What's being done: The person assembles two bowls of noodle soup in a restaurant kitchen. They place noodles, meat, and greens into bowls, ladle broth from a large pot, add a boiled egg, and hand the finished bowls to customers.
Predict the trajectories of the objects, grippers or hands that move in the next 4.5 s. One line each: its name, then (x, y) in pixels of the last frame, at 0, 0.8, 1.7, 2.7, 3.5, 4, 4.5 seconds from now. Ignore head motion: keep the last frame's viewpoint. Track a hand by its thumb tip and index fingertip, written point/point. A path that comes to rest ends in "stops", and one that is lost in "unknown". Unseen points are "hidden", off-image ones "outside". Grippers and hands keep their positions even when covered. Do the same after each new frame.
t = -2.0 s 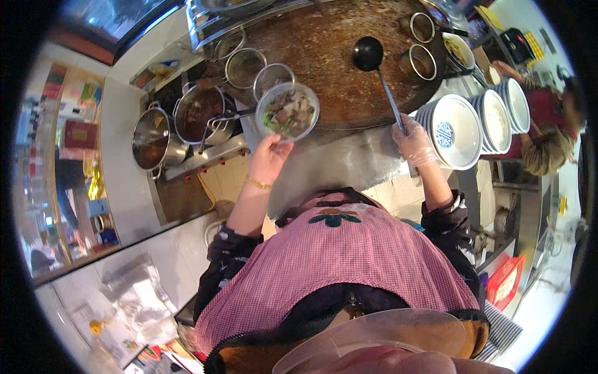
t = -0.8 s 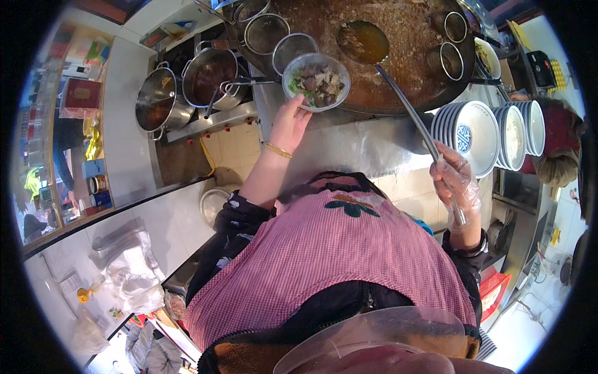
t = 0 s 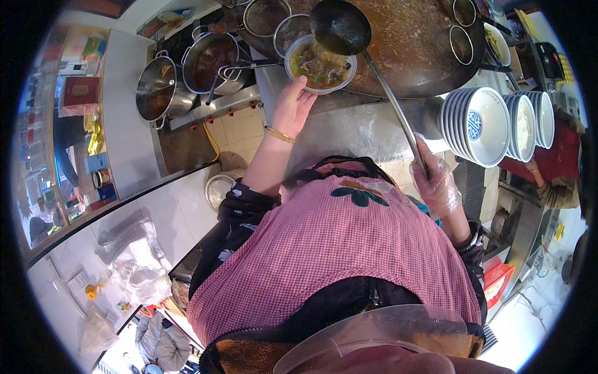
clear plastic takeaway bowl of soup: (320, 65) (320, 64) (320, 63) (302, 117) (250, 281) (246, 327) (246, 351)
long metal ladle: (368, 61) (403, 56) (373, 65) (363, 35) hidden hidden hidden
left hand: (302, 78)/(305, 75) (301, 82)/(305, 76) (302, 79)/(306, 75) (292, 149)/(294, 137) (268, 287)/(266, 284) (262, 328)/(259, 323) (257, 352)/(256, 347)
right hand: (416, 168)/(417, 139) (422, 127)/(428, 109) (418, 166)/(415, 139) (394, 110)/(393, 84) (219, 166)/(202, 150) (212, 285)/(202, 280) (209, 299)/(203, 298)

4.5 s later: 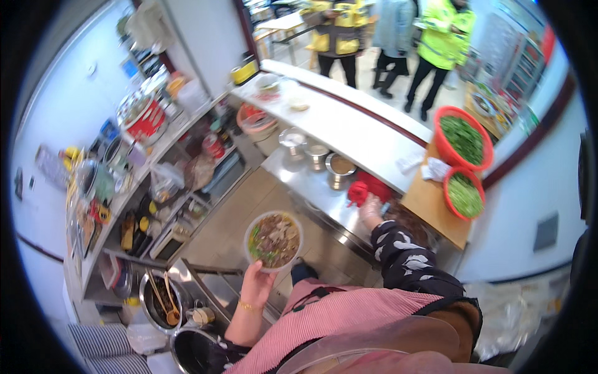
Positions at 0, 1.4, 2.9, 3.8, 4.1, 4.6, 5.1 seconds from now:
clear plastic takeaway bowl of soup: (274, 240) (263, 84) (266, 79) (266, 79) (266, 79) (267, 82) (265, 85)
clear round plastic lid: hidden hidden hidden (182, 91) (254, 75) (269, 82) (266, 84)
left hand: (260, 262)/(266, 252) (250, 91)/(259, 92) (194, 98)/(193, 98) (187, 91)/(186, 93) (239, 87)/(243, 87) (260, 79)/(258, 82) (258, 85)/(258, 88)
right hand: (364, 204)/(370, 194) (282, 90)/(284, 93) (284, 103)/(286, 100) (282, 89)/(287, 92) (278, 87)/(283, 86) (284, 81)/(291, 95) (274, 84)/(277, 76)

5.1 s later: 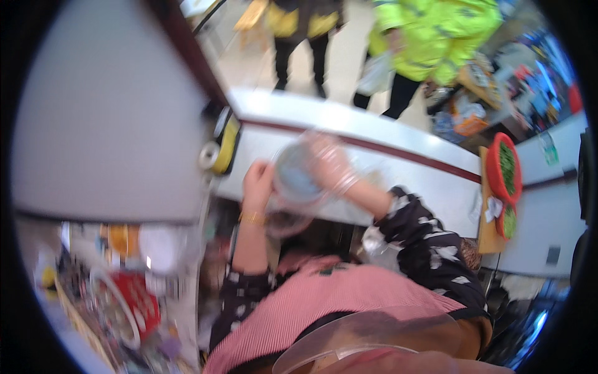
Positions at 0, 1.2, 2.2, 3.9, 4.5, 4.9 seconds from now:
chopsticks in red and white wrapper: hidden hidden hidden hidden (229, 232) (311, 249)
left hand: (272, 165)/(273, 169) (276, 184)/(274, 184) (284, 185)/(278, 178) (270, 193)/(259, 180) (235, 220)/(238, 220) (312, 246)/(312, 240)
right hand: (309, 161)/(306, 141) (295, 144)/(300, 143) (327, 181)/(334, 178) (326, 237)/(322, 233) (324, 240)/(320, 235) (312, 250)/(306, 239)

